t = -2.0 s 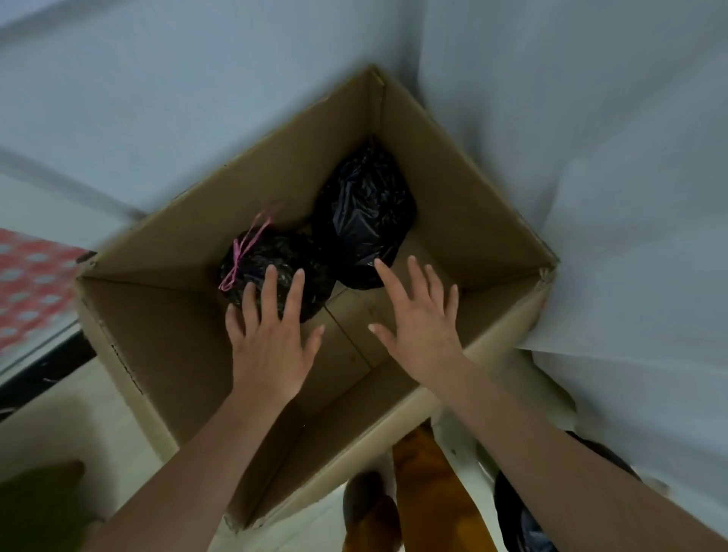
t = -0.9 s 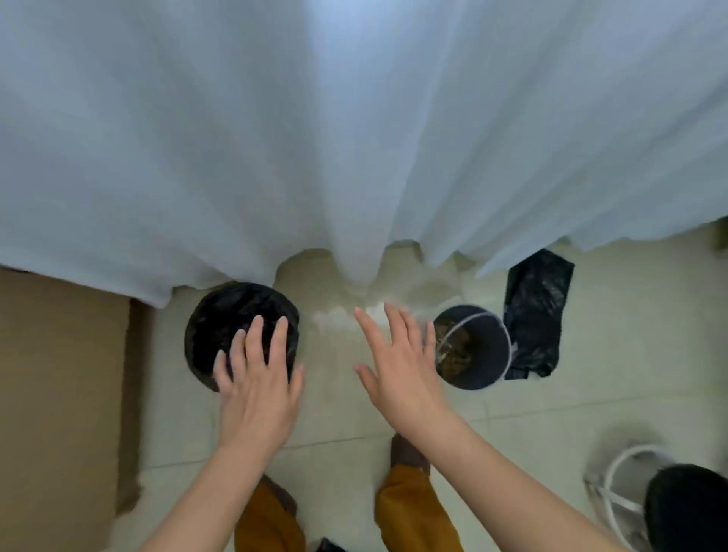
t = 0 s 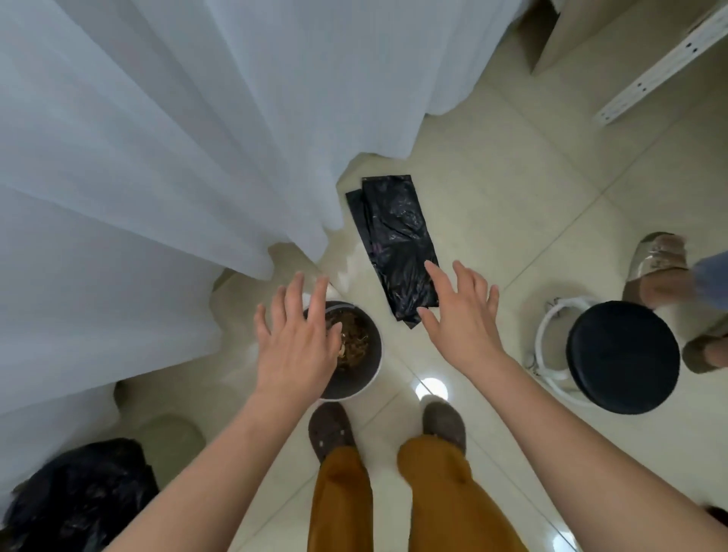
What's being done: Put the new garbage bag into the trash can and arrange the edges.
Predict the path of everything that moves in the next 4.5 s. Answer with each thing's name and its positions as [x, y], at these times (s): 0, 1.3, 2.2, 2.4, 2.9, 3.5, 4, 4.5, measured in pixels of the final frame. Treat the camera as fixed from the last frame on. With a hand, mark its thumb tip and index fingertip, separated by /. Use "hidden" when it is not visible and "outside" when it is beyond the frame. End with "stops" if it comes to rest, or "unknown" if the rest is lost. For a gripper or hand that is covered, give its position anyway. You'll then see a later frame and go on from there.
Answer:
new black garbage bag: [395, 245] [395, 245] [498, 332] [507, 351] [479, 402] [477, 414] [479, 405] [455, 397]
left hand: [339, 319]/[317, 274] [421, 300]/[405, 282] [533, 359]/[513, 307] [536, 384]/[533, 391] [477, 464]/[476, 462] [532, 516]/[496, 469] [516, 500]/[494, 491] [443, 516]/[431, 497]
right hand: [422, 303]/[432, 259] [444, 299]/[444, 279] [543, 299]/[533, 292] [548, 330]/[537, 324] [598, 480]/[572, 423] [536, 477]/[517, 469] [532, 450]/[519, 447] [552, 439]/[527, 397]

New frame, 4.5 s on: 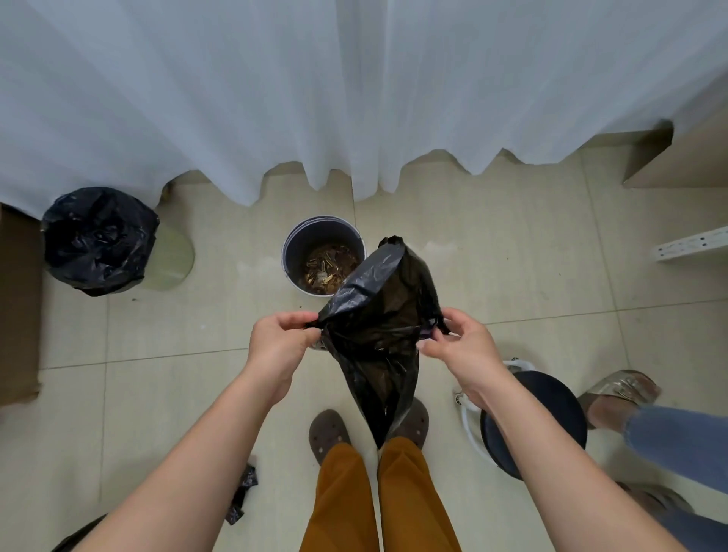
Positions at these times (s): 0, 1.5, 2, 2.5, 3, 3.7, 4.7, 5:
new black garbage bag: [381, 328] [339, 275] [321, 228] [306, 201] [311, 229] [314, 237] [320, 241] [318, 225]
left hand: [316, 336]/[318, 318] [264, 270]/[251, 255] [260, 225]/[255, 218] [256, 199]/[252, 192] [270, 223]/[274, 225] [281, 228]/[286, 224] [278, 241]/[281, 236] [279, 225]/[283, 216]
right hand: [419, 348]/[423, 313] [402, 249]/[399, 242] [372, 210]/[369, 200] [350, 187]/[344, 178] [353, 219]/[347, 216] [347, 226]/[340, 220] [365, 231]/[358, 228] [357, 213]/[350, 209]

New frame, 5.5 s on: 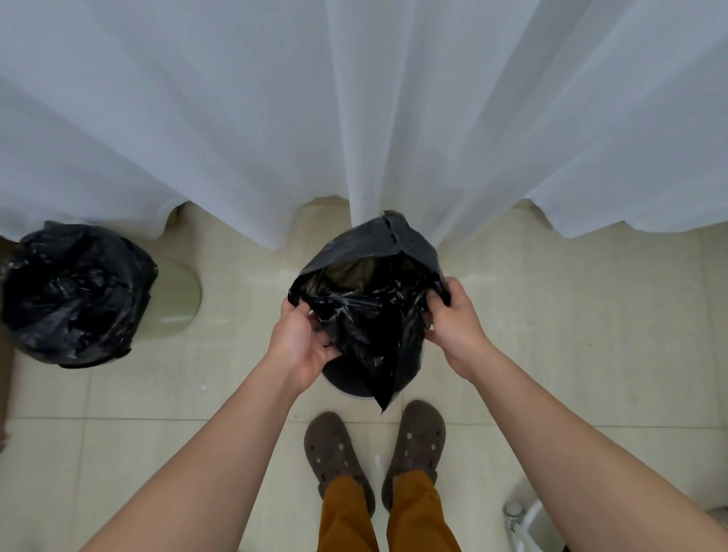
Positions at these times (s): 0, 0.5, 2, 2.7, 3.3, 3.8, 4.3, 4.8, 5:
new black garbage bag: [371, 302] [359, 365] [382, 329] [369, 353] stops
left hand: [313, 295]/[318, 285] [305, 363]/[322, 355] [333, 314]/[343, 302] [316, 343]/[307, 322] [329, 325]/[335, 294] [335, 321]/[331, 287] [332, 344]/[317, 316] [350, 396]/[327, 373] [350, 398]/[331, 383]
right hand: [429, 290]/[421, 283] [410, 349]/[399, 342] [441, 328]/[435, 325] [430, 339]/[436, 314] [399, 325]/[400, 292] [384, 320]/[396, 287] [403, 344]/[428, 314] [411, 373]/[430, 362] [419, 377]/[431, 374]

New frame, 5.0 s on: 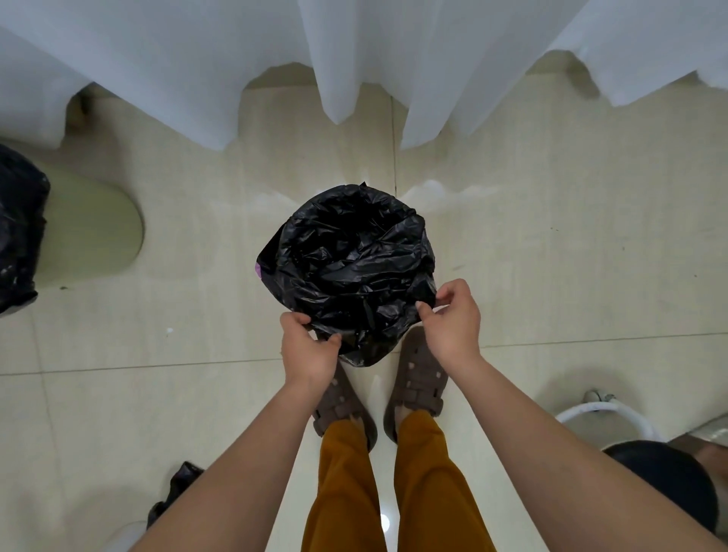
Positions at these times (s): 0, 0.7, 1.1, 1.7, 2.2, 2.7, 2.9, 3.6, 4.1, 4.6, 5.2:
new black garbage bag: [353, 270] [356, 262] [354, 262] [357, 254] [357, 253] [357, 254] [357, 253] [358, 255] [357, 252] [357, 255] [379, 241]
left hand: [336, 332]/[309, 317] [317, 311]/[283, 308] [319, 314]/[303, 296] [318, 304]/[309, 256] [332, 308]/[326, 285] [338, 315]/[338, 300] [333, 306]/[328, 292] [318, 273]/[315, 241] [296, 243]/[295, 245] [296, 269]/[305, 272] [311, 276]/[314, 269]
right hand: [422, 300]/[437, 296] [431, 288]/[458, 267] [404, 285]/[443, 253] [399, 283]/[397, 229] [378, 298]/[388, 275] [375, 316]/[375, 297] [384, 306]/[390, 293] [416, 277]/[413, 251] [405, 257]/[418, 235] [386, 287]/[414, 262] [419, 277]/[443, 243]

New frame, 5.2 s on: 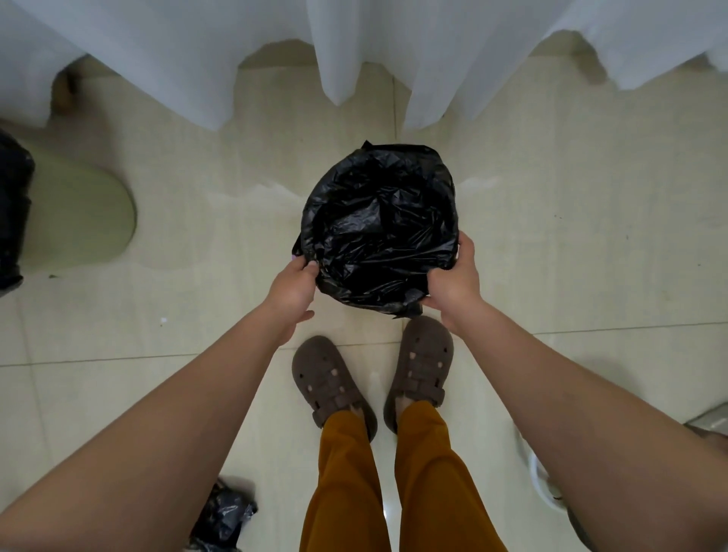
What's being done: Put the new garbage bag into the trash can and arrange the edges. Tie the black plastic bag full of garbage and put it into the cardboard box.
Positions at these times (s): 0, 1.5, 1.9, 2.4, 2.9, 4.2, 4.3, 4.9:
new black garbage bag: [380, 228] [410, 195] stops
left hand: [311, 260]/[314, 254] outside outside outside outside outside outside outside
right hand: [424, 262]/[448, 227] outside outside outside outside outside outside outside

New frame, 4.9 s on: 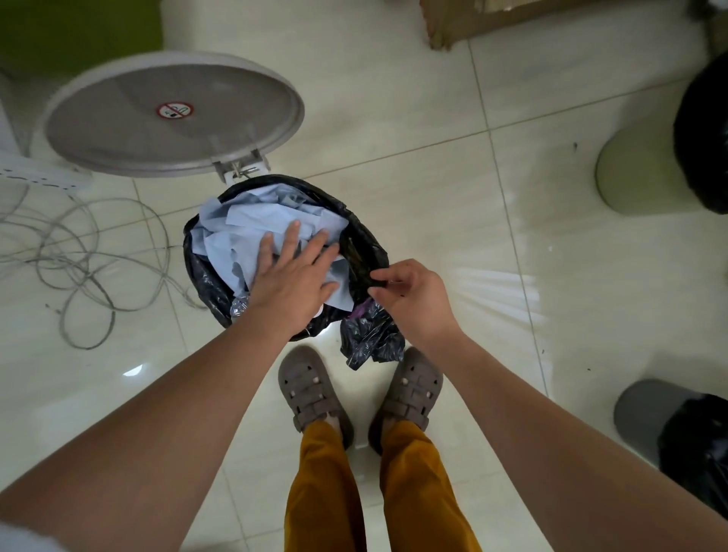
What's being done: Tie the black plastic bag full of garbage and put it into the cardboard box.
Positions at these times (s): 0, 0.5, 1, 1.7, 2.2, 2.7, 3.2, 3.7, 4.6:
black garbage bag full of pale blue scraps: [284, 255] [286, 255] [284, 256] [271, 255] [273, 256] [271, 262] [260, 270] [259, 256] [258, 272]
left hand: [338, 277]/[336, 236] [328, 283]/[330, 237] [326, 296]/[334, 257] [238, 264]/[241, 235] [189, 242]/[184, 238] [195, 249]/[190, 255] [186, 254]/[181, 258] [139, 251]/[119, 259] [112, 322]/[113, 329]
right hand: [371, 289]/[372, 277] [342, 312]/[404, 246] [353, 299]/[367, 304] [318, 247]/[352, 249] [259, 234]/[292, 197] [257, 266]/[294, 220] [262, 268]/[298, 220] [353, 244]/[357, 217] [395, 243]/[404, 218]

